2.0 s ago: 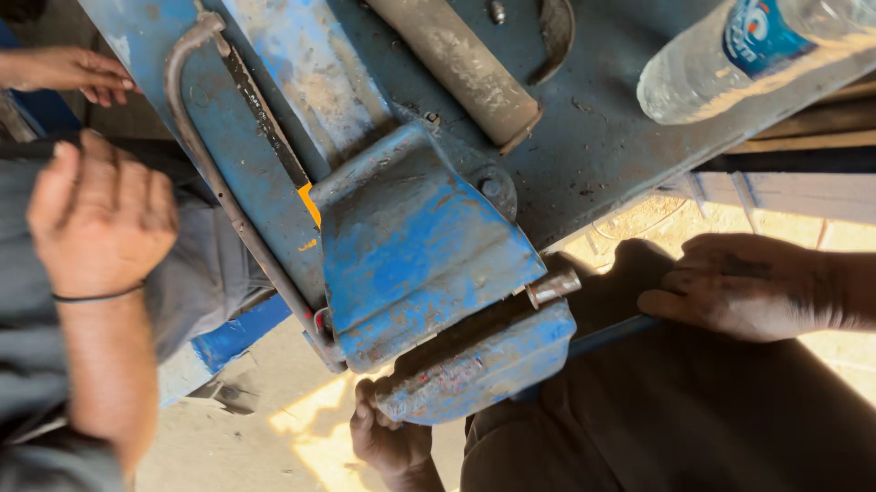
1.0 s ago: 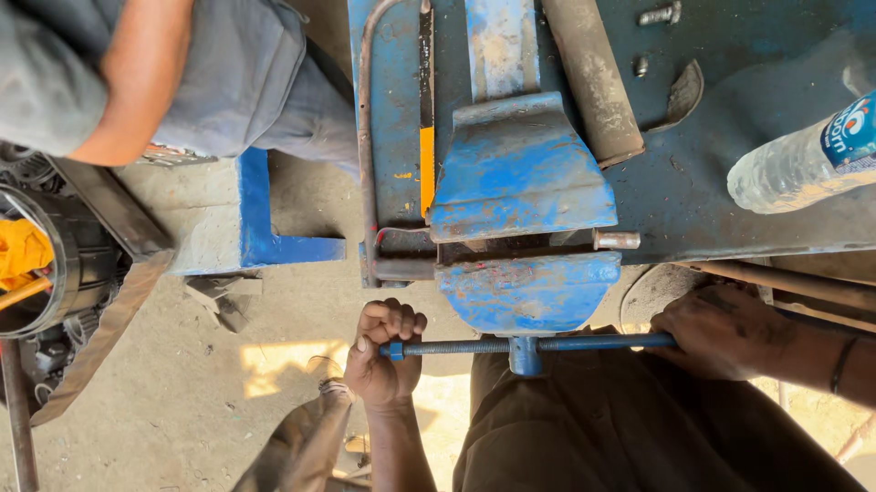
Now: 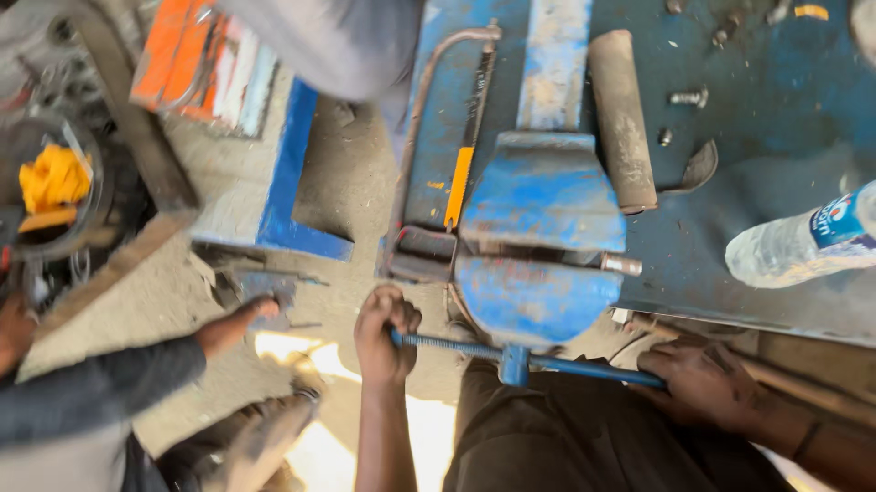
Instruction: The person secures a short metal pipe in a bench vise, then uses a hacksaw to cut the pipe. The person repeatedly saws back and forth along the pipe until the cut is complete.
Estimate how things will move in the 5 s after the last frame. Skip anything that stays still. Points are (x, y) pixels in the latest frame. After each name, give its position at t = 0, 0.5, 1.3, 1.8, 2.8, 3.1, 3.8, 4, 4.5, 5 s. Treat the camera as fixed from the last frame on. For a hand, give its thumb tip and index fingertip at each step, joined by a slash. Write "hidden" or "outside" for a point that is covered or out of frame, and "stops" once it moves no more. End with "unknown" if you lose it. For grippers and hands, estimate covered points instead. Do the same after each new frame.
hacksaw with yellow and black blade: (409, 157) (409, 157) (409, 157) (396, 142) (771, 273) (709, 246) (723, 282) (708, 291) (728, 337) (736, 336)
blue vise handle bar: (528, 361) (506, 343) (428, 328) stops
left hand: (382, 303)/(392, 300) (363, 311)/(393, 291) (388, 235)/(375, 227) (397, 203)/(394, 201) outside/(684, 456) (677, 470)/(657, 421) outside/(634, 430) outside/(657, 437) outside outside
right hand: (635, 386)/(642, 367) (638, 324)/(635, 329) (609, 364)/(606, 364) (580, 418)/(582, 418) (657, 430)/(620, 380) (641, 430)/(607, 375) (577, 470)/(629, 423) (589, 464)/(631, 424) (653, 483)/(639, 457) (660, 484)/(637, 469)

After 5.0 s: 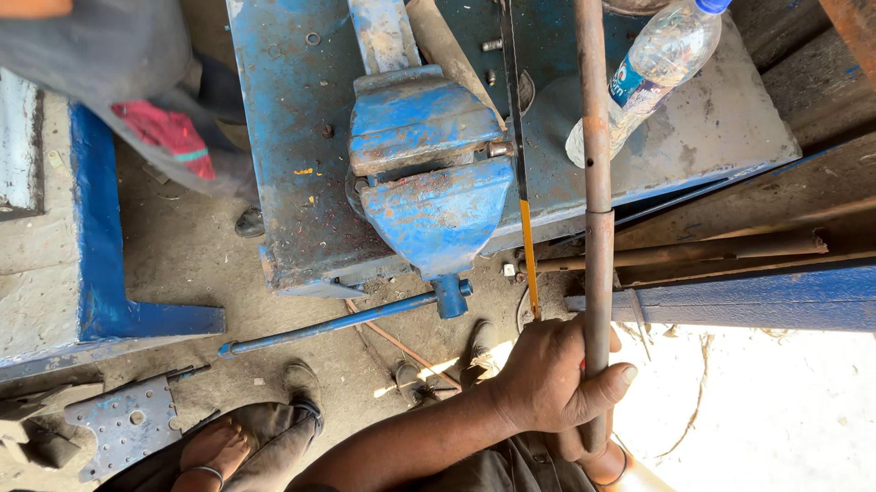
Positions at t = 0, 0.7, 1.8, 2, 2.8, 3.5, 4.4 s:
hacksaw with yellow and black blade: (598, 200) (602, 188) (603, 169) (598, 148) (605, 225) (599, 125) (607, 202)
left hand: (631, 375)/(606, 355) (629, 353)/(609, 332) (620, 348)/(606, 322) (622, 337)/(605, 315) (629, 381)/(613, 352) (626, 311)/(607, 297) (635, 365)/(619, 333)
right hand: (596, 363)/(575, 363) (592, 347)/(570, 338) (585, 346)/(567, 341) (582, 337)/(565, 332) (594, 375)/(580, 363) (584, 327)/(574, 314) (577, 363)/(575, 344)

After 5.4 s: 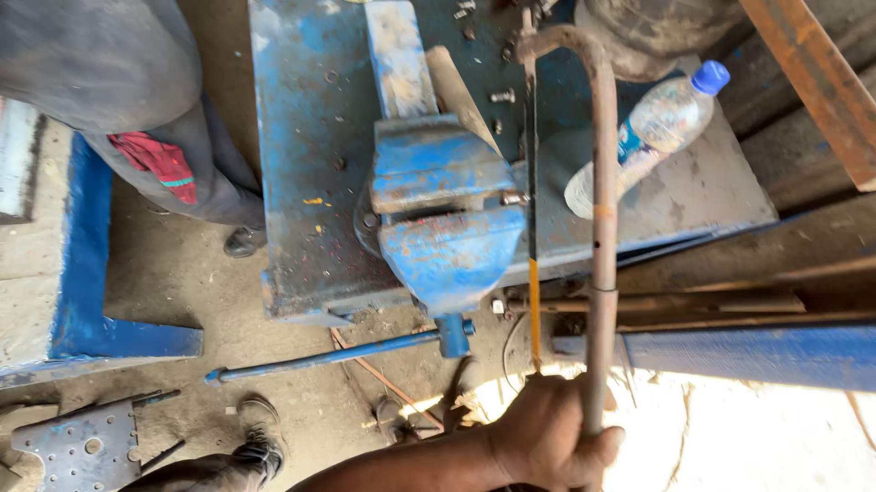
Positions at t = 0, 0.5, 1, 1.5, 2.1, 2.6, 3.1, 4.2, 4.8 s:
hacksaw with yellow and black blade: (604, 273) (603, 269) (611, 265) (622, 257) (617, 165) (612, 155) (611, 145) (592, 120) (589, 184)
left hand: (631, 423)/(616, 383) (627, 420)/(611, 386) (630, 422)/(619, 378) (633, 410)/(611, 385) (633, 356)/(620, 339) (629, 351)/(613, 329) (631, 337)/(612, 331) (604, 311)/(593, 296) (610, 351)/(598, 330)
right hand: (572, 400)/(567, 390) (578, 401)/(567, 397) (588, 370)/(575, 372) (602, 383)/(586, 390) (600, 349)/(587, 344) (595, 350)/(580, 339) (597, 342)/(582, 328) (559, 322)/(558, 308) (561, 359)/(564, 339)

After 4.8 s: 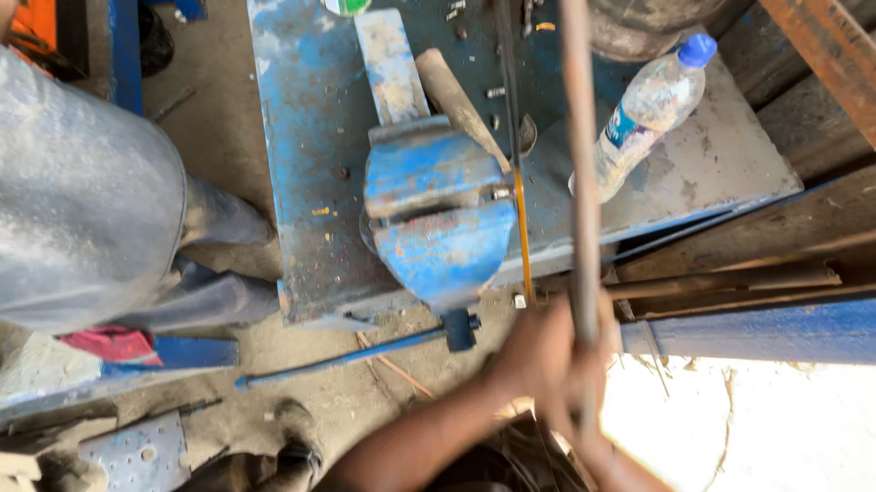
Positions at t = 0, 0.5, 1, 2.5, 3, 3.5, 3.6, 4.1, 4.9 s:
hacksaw with yellow and black blade: (583, 171) (591, 165) (596, 178) (592, 232) (593, 233) (593, 224) (578, 124) (579, 122) (598, 226)
left hand: (612, 335)/(601, 315) (612, 344)/(598, 327) (621, 340)/(607, 325) (621, 387)/(609, 358) (622, 383)/(612, 356) (626, 374)/(617, 346) (611, 289)/(603, 287) (612, 298)/(603, 283) (624, 370)/(614, 339)
right hand: (571, 347)/(574, 327) (566, 350)/(572, 329) (571, 357)/(576, 334) (555, 368)/(584, 341) (555, 332)/(587, 305) (607, 335)/(599, 329) (565, 310)/(576, 306) (561, 316)/(575, 300) (546, 334)/(588, 301)

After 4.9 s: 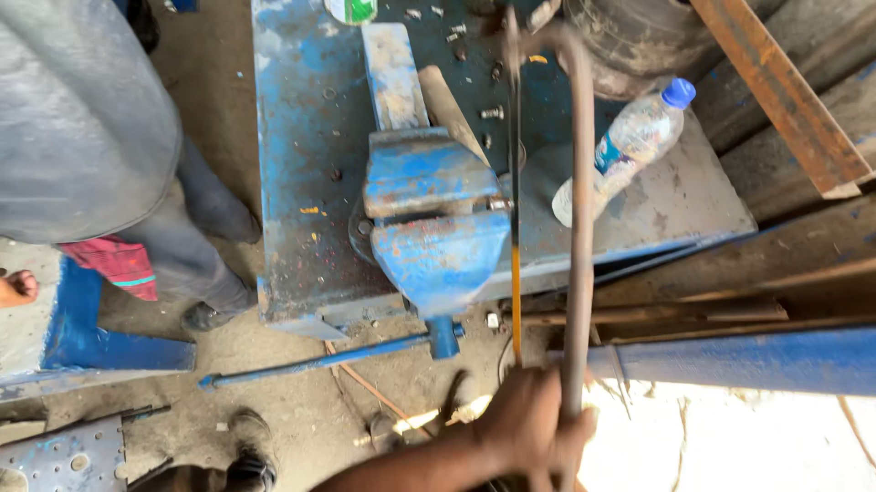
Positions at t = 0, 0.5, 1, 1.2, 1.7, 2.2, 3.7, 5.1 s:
hacksaw with yellow and black blade: (583, 246) (580, 247) (581, 247) (576, 137) (574, 124) (573, 131) (561, 129) (574, 158)
left hand: (602, 383)/(593, 354) (601, 391)/(591, 356) (600, 392)/(591, 367) (597, 301)/(587, 286) (590, 291)/(580, 287) (591, 297)/(582, 287) (578, 295)/(570, 279) (591, 323)/(583, 313)
right hand: (528, 347)/(569, 317) (568, 395)/(574, 361) (593, 387)/(583, 383) (540, 363)/(564, 335) (527, 338)/(539, 312) (526, 324)/(545, 298) (513, 328)/(543, 290) (522, 344)/(543, 315)

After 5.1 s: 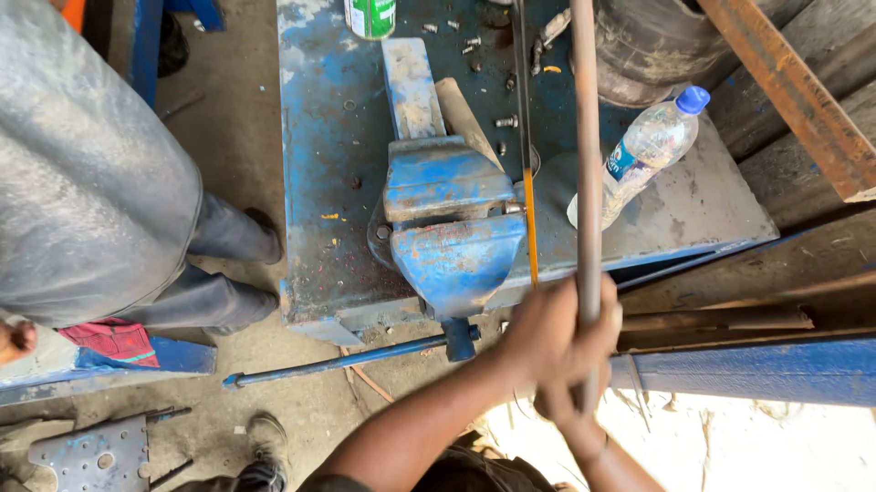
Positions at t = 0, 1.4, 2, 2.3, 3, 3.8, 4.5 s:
hacksaw with yellow and black blade: (590, 164) (583, 211) (592, 143) (592, 252) (588, 136) (592, 241) (580, 130)
left hand: (609, 326)/(600, 317) (613, 348)/(604, 337) (603, 300)/(595, 291) (619, 390)/(609, 362) (610, 288)/(600, 276) (615, 379)/(603, 361) (594, 294)/(588, 285)
right hand: (539, 348)/(560, 320) (537, 357)/(560, 327) (533, 335)/(560, 306) (542, 367)/(572, 333) (542, 333)/(559, 304) (541, 376)/(574, 345) (533, 330)/(545, 307)

